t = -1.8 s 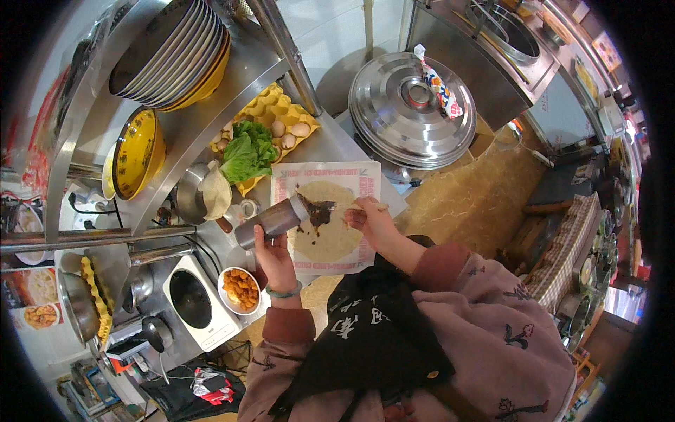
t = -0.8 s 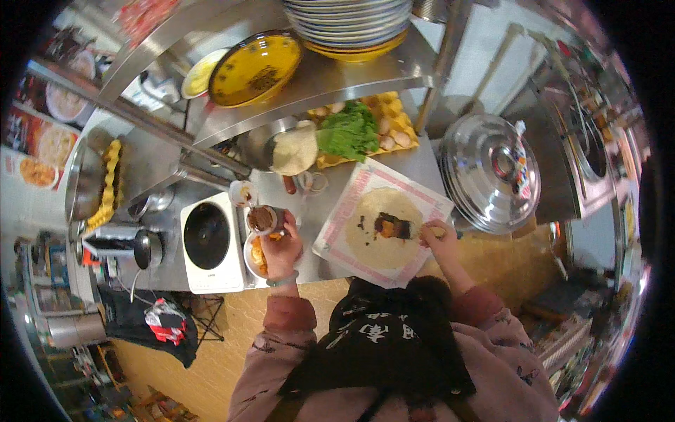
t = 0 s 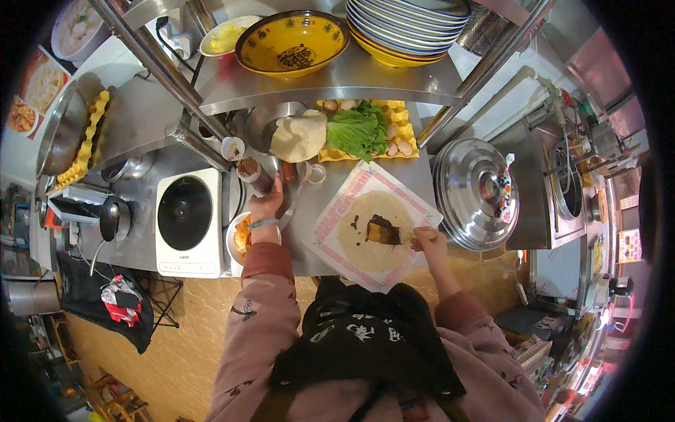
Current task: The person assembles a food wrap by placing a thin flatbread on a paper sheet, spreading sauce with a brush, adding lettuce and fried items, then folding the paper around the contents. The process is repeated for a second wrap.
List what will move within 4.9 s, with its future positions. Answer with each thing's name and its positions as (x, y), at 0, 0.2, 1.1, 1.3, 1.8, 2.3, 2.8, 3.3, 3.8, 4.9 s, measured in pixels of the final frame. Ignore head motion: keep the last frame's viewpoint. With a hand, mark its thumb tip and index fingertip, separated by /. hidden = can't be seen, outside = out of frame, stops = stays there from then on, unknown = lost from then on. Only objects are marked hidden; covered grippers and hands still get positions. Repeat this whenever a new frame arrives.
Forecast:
wooden-handled sauce brush: (406, 237) (394, 226) (374, 204) (366, 224) (380, 199) (410, 234) (394, 254) (385, 237) (401, 252) (402, 207)
left hand: (250, 188)/(264, 175) (257, 199)/(270, 185) (346, 280)/(352, 264) (347, 278)/(353, 263) (347, 278)/(353, 263) (345, 279)/(351, 263) (339, 277)/(347, 264) stops
right hand: (415, 229)/(413, 230) (410, 222)/(406, 222) (376, 198)/(375, 197) (373, 214)/(371, 211) (387, 197)/(386, 197) (414, 226)/(414, 227) (403, 252)/(405, 249) (396, 240)/(395, 238) (404, 247)/(406, 243) (407, 205)/(404, 203)

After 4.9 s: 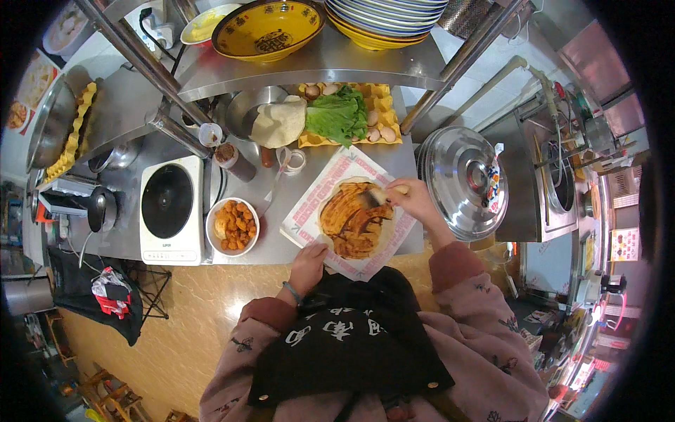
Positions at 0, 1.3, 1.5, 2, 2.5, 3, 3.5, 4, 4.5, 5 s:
wooden-handled sauce brush: (384, 194) (410, 222) (386, 253) (400, 229) (398, 200) (372, 182) (335, 219) (342, 235) (360, 183) (377, 229)
right hand: (388, 191)/(385, 190) (410, 225)/(411, 220) (393, 252)/(393, 247) (400, 227)/(400, 223) (399, 196)/(401, 195) (374, 176)/(376, 174) (338, 217)/(341, 213) (345, 233)/(350, 228) (364, 173)/(366, 173) (381, 226)/(383, 223)

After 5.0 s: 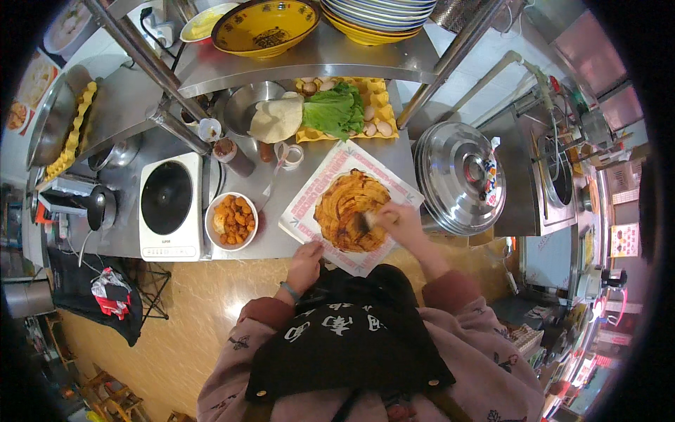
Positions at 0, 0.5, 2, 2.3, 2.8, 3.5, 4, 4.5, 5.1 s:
wooden-handled sauce brush: (374, 219) (353, 218) (405, 151) (392, 128) (391, 124) stops
bunch of lettuce leaves: (334, 111) (334, 111) (334, 111) (334, 111) (334, 111) (334, 111) (334, 111) (336, 93) (339, 90)
left hand: (317, 261)/(322, 248) (315, 262)/(322, 247) (314, 262)/(321, 249) (316, 262)/(322, 249) (317, 263)/(324, 249) (273, 258)/(271, 243) (272, 254)/(273, 239) (305, 196)/(306, 182) (323, 120)/(302, 105)
right hand: (379, 218)/(381, 216) (364, 211)/(365, 208) (408, 178)/(408, 170) (396, 146)/(398, 139) (393, 138)/(396, 133) (302, 147)/(306, 146) (340, 116)/(340, 101) (335, 98)/(337, 97) (341, 104)/(342, 100)

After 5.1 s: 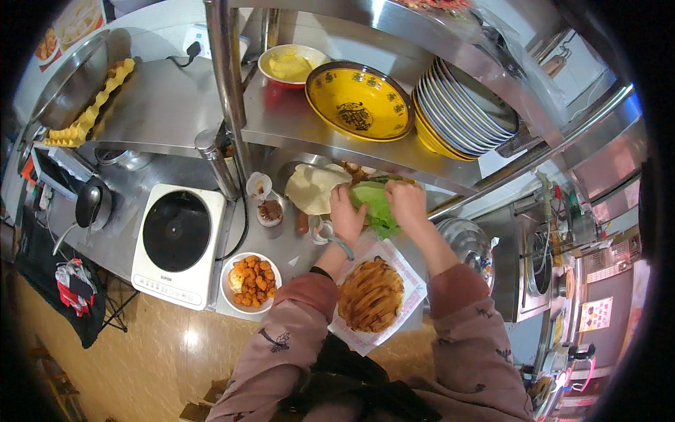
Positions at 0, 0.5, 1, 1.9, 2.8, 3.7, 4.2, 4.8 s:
bunch of lettuce leaves: (392, 184) (395, 186) (370, 192) (373, 197) stops
single lettuce leaf: (372, 205) (371, 202) (344, 187) (384, 264) (364, 327) (360, 290) (373, 294) (373, 294)
left hand: (363, 204)/(348, 184) (354, 191)/(351, 183) (334, 182)/(334, 174) (365, 276)/(361, 288) (350, 320)/(350, 312) (354, 315)/(362, 303) (263, 305)/(257, 294) (270, 293)/(247, 265)
right hand: (386, 195)/(388, 191) (386, 194)/(390, 184) (360, 221)/(377, 192) (383, 283)/(387, 274) (383, 323)/(380, 316) (377, 302)/(374, 295) (324, 299)/(321, 286) (274, 286)/(260, 261)

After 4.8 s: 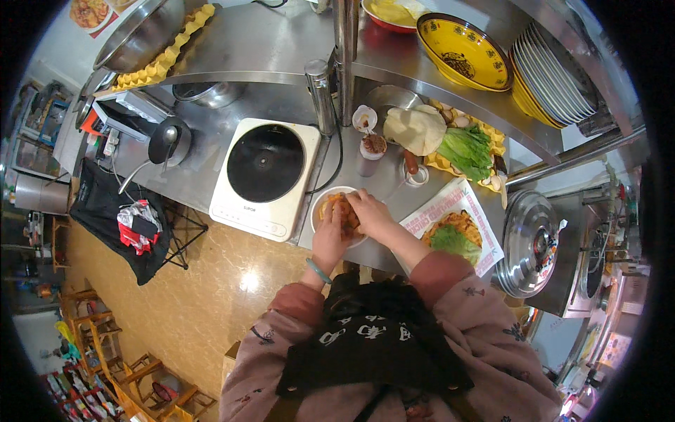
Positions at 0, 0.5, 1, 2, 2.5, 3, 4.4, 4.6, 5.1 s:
handful of fried chicken pieces: (345, 215) (348, 215) (350, 215) (359, 216) (450, 248) (449, 249) (446, 247) (447, 247) (453, 247)
left hand: (356, 231)/(339, 200) (357, 233)/(345, 207) (349, 231)/(348, 209) (358, 224)/(357, 211) (443, 254)/(449, 238) (439, 256)/(449, 238) (437, 238)/(440, 231) (396, 223)/(399, 215) (343, 233)/(338, 215)
right hand: (360, 225)/(350, 198) (356, 228)/(353, 201) (357, 223)/(350, 201) (367, 224)/(367, 204) (447, 257)/(456, 240) (447, 258)/(455, 245) (452, 253)/(456, 249) (454, 256)/(458, 250) (354, 223)/(354, 217)

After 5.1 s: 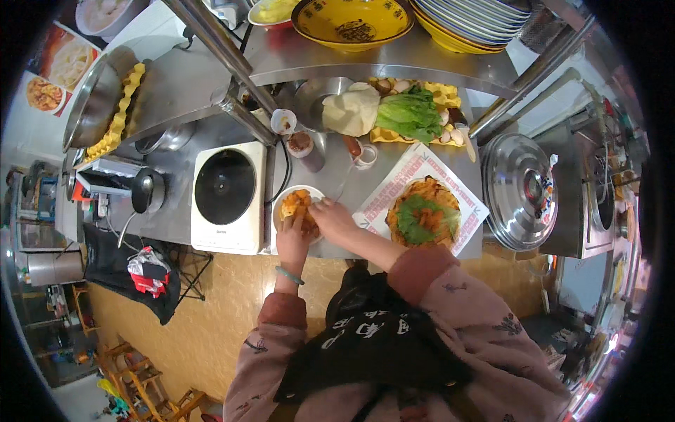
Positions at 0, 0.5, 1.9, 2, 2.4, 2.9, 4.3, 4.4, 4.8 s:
handful of fried chicken pieces: (306, 218) (306, 216) (403, 227) (403, 230) (406, 230) (413, 222) stops
left hand: (311, 232)/(301, 216) (317, 230)/(307, 210) (403, 235)/(407, 220) (403, 236)/(409, 222) (405, 239)/(411, 226) (409, 231)/(409, 215) (378, 245)/(378, 236) (382, 244)/(383, 237) (408, 237)/(411, 225)
right hand: (317, 220)/(315, 214) (313, 216)/(314, 213) (453, 230)/(457, 223) (448, 227)/(453, 216) (446, 224)/(453, 216) (449, 230)/(455, 223) (346, 230)/(346, 217) (340, 224)/(342, 212) (432, 225)/(438, 212)

